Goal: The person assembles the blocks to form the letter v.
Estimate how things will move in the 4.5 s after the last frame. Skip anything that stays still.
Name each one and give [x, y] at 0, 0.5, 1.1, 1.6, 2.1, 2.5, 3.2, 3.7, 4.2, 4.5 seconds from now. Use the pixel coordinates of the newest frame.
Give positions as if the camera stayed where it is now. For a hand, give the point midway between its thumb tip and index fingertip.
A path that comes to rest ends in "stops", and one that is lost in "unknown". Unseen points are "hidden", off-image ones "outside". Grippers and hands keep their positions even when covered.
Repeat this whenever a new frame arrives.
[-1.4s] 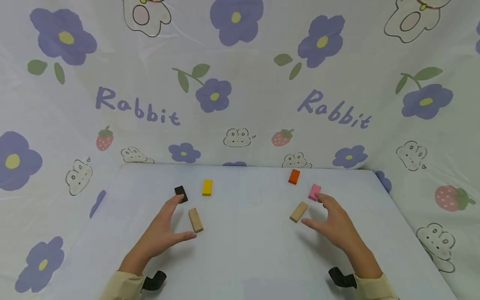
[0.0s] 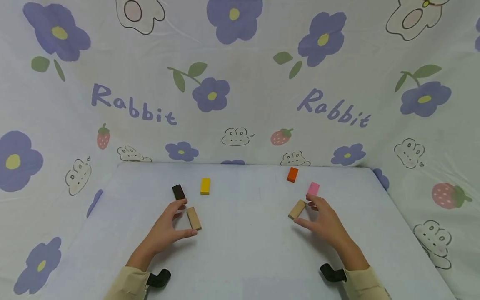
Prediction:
plain wooden block: [297, 209] [297, 209] [297, 209] [297, 209] [297, 209] [298, 210] [298, 210] [294, 213] [290, 214] [286, 216]
right hand: [299, 202] [299, 203] [298, 204] [298, 204] [298, 204] [299, 205] [298, 204] [295, 206] [291, 208] [288, 210]

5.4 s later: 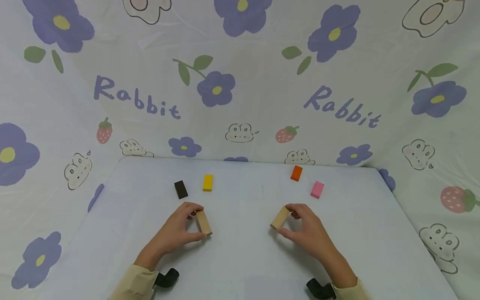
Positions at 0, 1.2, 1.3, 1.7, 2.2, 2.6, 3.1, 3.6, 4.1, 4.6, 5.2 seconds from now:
plain wooden block: [204, 223] [209, 222] [210, 222] [213, 223] [220, 227] [225, 230] [227, 234] stops
plain wooden block: [281, 218] [266, 223] [264, 223] [259, 225] [254, 229] [252, 232] [250, 233] stops
left hand: [213, 215] [217, 215] [218, 215] [220, 216] [227, 220] [232, 223] [234, 225] stops
right hand: [282, 212] [269, 217] [267, 218] [263, 219] [258, 222] [256, 225] [254, 227] stops

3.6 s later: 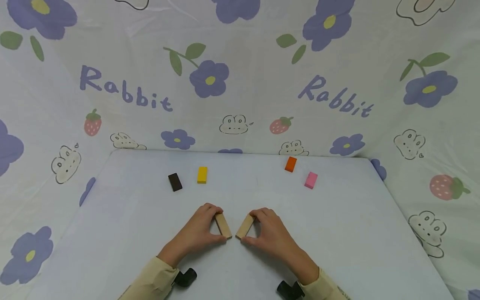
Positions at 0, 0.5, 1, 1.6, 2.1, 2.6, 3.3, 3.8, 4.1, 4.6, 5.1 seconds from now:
left hand: [231, 218] [231, 218] [231, 219] [231, 220] [231, 219] [231, 216] [248, 240] stops
right hand: [250, 220] [249, 220] [248, 221] [249, 222] [249, 222] [250, 218] [262, 209] [262, 209] [262, 209] [267, 206] [284, 193]

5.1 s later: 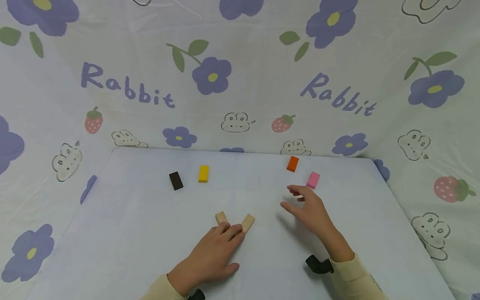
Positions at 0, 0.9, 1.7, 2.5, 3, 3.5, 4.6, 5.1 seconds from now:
right hand: [285, 192] [303, 180] [311, 173] [313, 174] [312, 177] [312, 177] [309, 177] [307, 177]

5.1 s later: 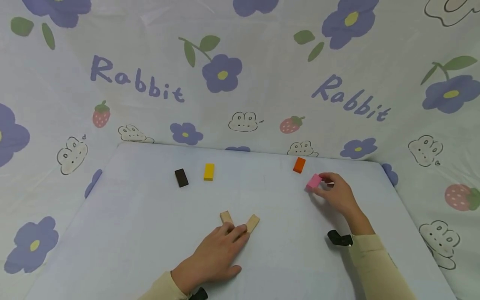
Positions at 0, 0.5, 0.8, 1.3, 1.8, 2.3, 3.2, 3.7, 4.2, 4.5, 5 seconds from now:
pink block: [313, 182] [311, 182] [309, 182] [306, 183] [304, 185] [302, 187] [296, 188] [294, 189] [292, 189] [290, 190] [287, 191]
right hand: [313, 179] [311, 179] [309, 179] [306, 180] [304, 182] [303, 184] [298, 185] [296, 185] [294, 186] [293, 186] [289, 187]

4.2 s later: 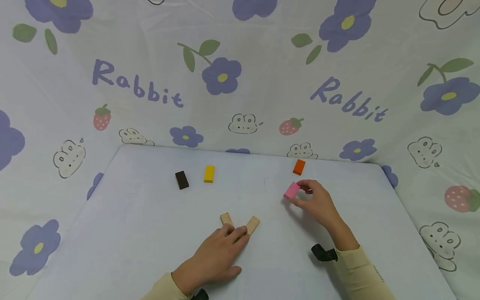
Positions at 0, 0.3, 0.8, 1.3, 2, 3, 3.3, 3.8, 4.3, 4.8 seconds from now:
pink block: [292, 191] [290, 191] [287, 192] [284, 193] [280, 197] [274, 201] [272, 203] [267, 208] [264, 210] [263, 211]
right hand: [294, 187] [292, 187] [288, 189] [287, 189] [283, 193] [277, 197] [275, 199] [270, 203] [268, 205] [266, 206]

